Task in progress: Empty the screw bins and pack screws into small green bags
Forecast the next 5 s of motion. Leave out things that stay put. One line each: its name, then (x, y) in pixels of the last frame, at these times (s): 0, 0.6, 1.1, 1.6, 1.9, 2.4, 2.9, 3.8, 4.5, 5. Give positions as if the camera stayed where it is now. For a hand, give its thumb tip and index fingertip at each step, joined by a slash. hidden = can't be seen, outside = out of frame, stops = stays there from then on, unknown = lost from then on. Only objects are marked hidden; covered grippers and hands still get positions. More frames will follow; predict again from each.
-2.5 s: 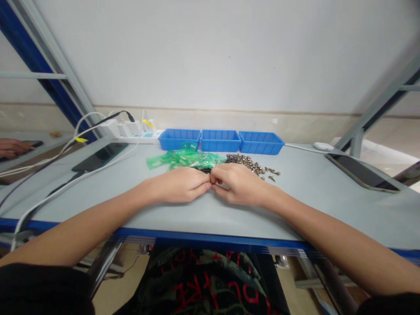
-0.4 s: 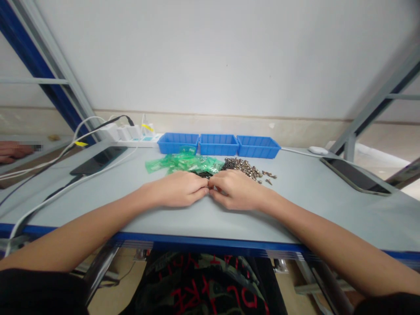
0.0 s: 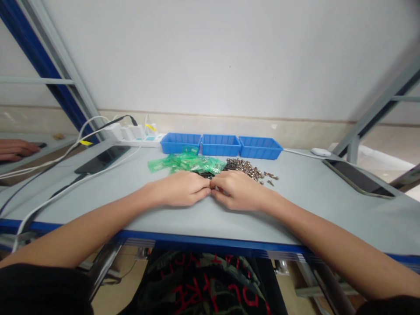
small dark screw: (211, 187) (209, 186) (209, 186) (208, 187) (210, 188) (211, 192) (211, 190) (211, 181) (265, 137) (249, 147)
left hand: (210, 192)/(205, 196) (209, 197)/(200, 201) (207, 194)/(199, 200) (208, 195)/(199, 200) (207, 193)/(199, 200) (209, 193)/(202, 199) (208, 195)/(202, 196) (209, 187)/(202, 192) (209, 175)/(213, 162) (188, 177)/(201, 170)
right hand: (214, 192)/(215, 194) (214, 190)/(218, 195) (213, 189)/(217, 194) (212, 190)/(217, 194) (213, 191)/(216, 194) (214, 192)/(215, 196) (215, 191)/(213, 194) (216, 182)/(218, 186) (266, 139)/(264, 140) (252, 146)/(249, 145)

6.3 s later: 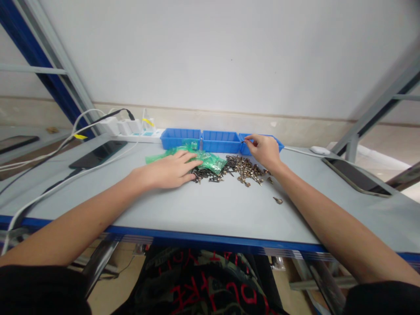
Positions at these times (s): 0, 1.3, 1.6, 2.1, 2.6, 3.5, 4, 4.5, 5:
blue plastic bin: (181, 139) (181, 137) (179, 138) (175, 143) stops
small green plastic bag: (212, 163) (212, 163) (212, 163) (212, 163) (225, 176) (214, 171) (217, 174) (219, 176) (222, 177)
left hand: (195, 175)/(202, 164) (207, 145)/(209, 138) (204, 143)/(206, 139) (202, 148)/(205, 142) (225, 170)/(228, 170) (213, 194)/(217, 196) (209, 175)/(210, 178) (213, 188)/(211, 189) (216, 185)/(206, 185)
right hand: (247, 140)/(245, 139) (231, 146)/(234, 143) (234, 145)/(234, 147) (236, 147)/(236, 152) (230, 149)/(226, 149) (223, 178)/(219, 177) (221, 191)/(218, 186) (222, 186)/(220, 188) (221, 184)/(216, 187)

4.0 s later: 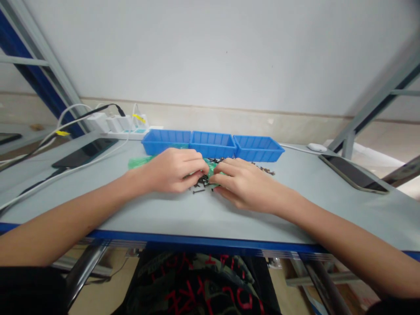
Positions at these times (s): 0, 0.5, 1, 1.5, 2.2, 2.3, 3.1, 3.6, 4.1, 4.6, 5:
small dark screw: hidden (213, 183) (210, 180) stops
small green plastic bag: (211, 172) (214, 174) (216, 176) stops
left hand: (202, 173)/(204, 176) (207, 187)/(205, 189) (211, 184)/(201, 185) (211, 180)/(203, 183) (208, 180)/(203, 180) (207, 183)/(201, 183) stops
right hand: (216, 190)/(213, 186) (217, 185)/(215, 187) (216, 183)/(211, 186) (214, 177)/(212, 177) stops

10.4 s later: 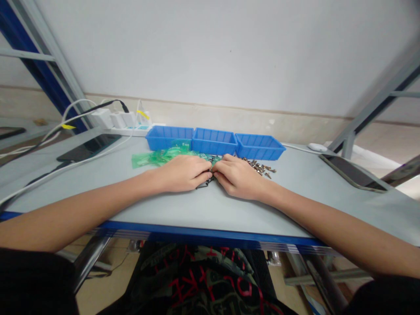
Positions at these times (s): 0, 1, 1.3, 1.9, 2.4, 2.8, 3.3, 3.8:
small dark screw: (213, 171) (213, 170) (213, 170) (212, 170) (213, 167) (217, 164) stops
right hand: (216, 174)/(218, 178) (216, 171)/(215, 171) (216, 171)/(216, 171) (214, 173)/(215, 172) (217, 170)/(214, 168) (221, 167)/(219, 165) (221, 166)/(219, 167) (221, 167)/(219, 168)

